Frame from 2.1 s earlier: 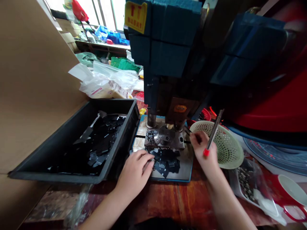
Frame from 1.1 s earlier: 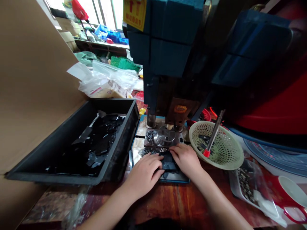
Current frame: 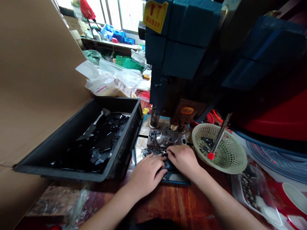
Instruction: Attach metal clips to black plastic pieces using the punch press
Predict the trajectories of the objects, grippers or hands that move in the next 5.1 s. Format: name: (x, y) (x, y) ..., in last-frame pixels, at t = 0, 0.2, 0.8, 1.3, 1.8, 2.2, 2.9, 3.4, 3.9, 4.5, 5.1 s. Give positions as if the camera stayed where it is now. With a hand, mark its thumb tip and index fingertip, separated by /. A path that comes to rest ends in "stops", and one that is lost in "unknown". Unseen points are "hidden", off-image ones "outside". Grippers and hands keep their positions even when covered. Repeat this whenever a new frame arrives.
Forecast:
black plastic piece: hidden hidden (156, 157) (156, 157) (166, 161) (169, 164) (168, 162) (166, 145) (168, 138) (170, 130) (171, 132)
left hand: (164, 170)/(165, 170) (165, 168)/(165, 169) (161, 157)/(161, 156) (161, 157)/(161, 157) (164, 158)/(166, 167) (167, 161)/(168, 168) (166, 159)/(169, 165) (159, 147)/(159, 143) (162, 139)/(162, 136) (166, 131)/(168, 128) (153, 157)/(156, 153)
right hand: (170, 151)/(169, 153) (174, 145)/(172, 146) (178, 139)/(173, 134) (170, 137)/(168, 138) (168, 162)/(165, 161) (170, 163)/(169, 164) (171, 166)/(168, 162) (171, 136)/(170, 135) (176, 138)/(171, 132) (173, 132)/(173, 129) (190, 155)/(184, 150)

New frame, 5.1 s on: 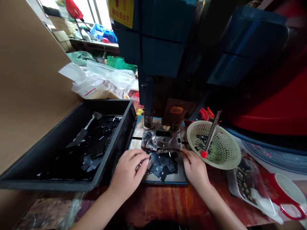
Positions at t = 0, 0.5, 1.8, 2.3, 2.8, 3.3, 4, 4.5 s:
small metal clip: hidden (146, 166) (154, 141) (159, 136) (161, 130) (160, 130) (158, 131) hidden
left hand: (146, 160)/(150, 156) (142, 180)/(148, 173) (152, 143)/(153, 140) (155, 137)/(157, 135) (159, 132)/(160, 131) (158, 130)/(159, 129) (154, 131)/(155, 129) (160, 131)/(161, 131)
right hand: (185, 154)/(179, 149) (183, 164)/(181, 155) (165, 131)/(165, 132) (165, 138)/(162, 133) (170, 137)/(167, 131) (169, 140)/(166, 132) (164, 141)/(164, 134) (168, 142)/(166, 134)

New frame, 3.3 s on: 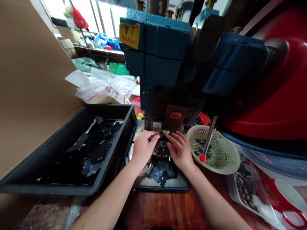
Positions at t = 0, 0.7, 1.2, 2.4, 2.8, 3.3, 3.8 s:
black plastic piece: (162, 136) (162, 136) (162, 136) (162, 136) (162, 136) (162, 136) (178, 136)
left hand: (158, 135)/(159, 134) (154, 135)/(155, 134) (160, 136)/(161, 135) (156, 144)/(157, 142) (156, 145)/(158, 142) (151, 154)/(154, 149) (128, 157)/(136, 149)
right hand: (169, 144)/(166, 136) (164, 145)/(164, 138) (168, 146)/(166, 139) (205, 162)/(192, 161) (204, 161)/(193, 160) (188, 149)/(183, 148) (186, 140)/(185, 144)

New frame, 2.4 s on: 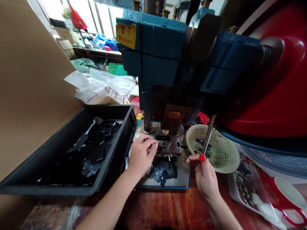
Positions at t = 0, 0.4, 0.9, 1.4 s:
black plastic piece: (163, 138) (163, 138) (163, 138) (177, 136)
left hand: (155, 143)/(157, 142) (156, 144)/(158, 142) (151, 154)/(153, 149) (127, 157)/(135, 149)
right hand: (204, 161)/(191, 160) (203, 160)/(192, 159) (187, 148)/(182, 147) (185, 140)/(185, 143)

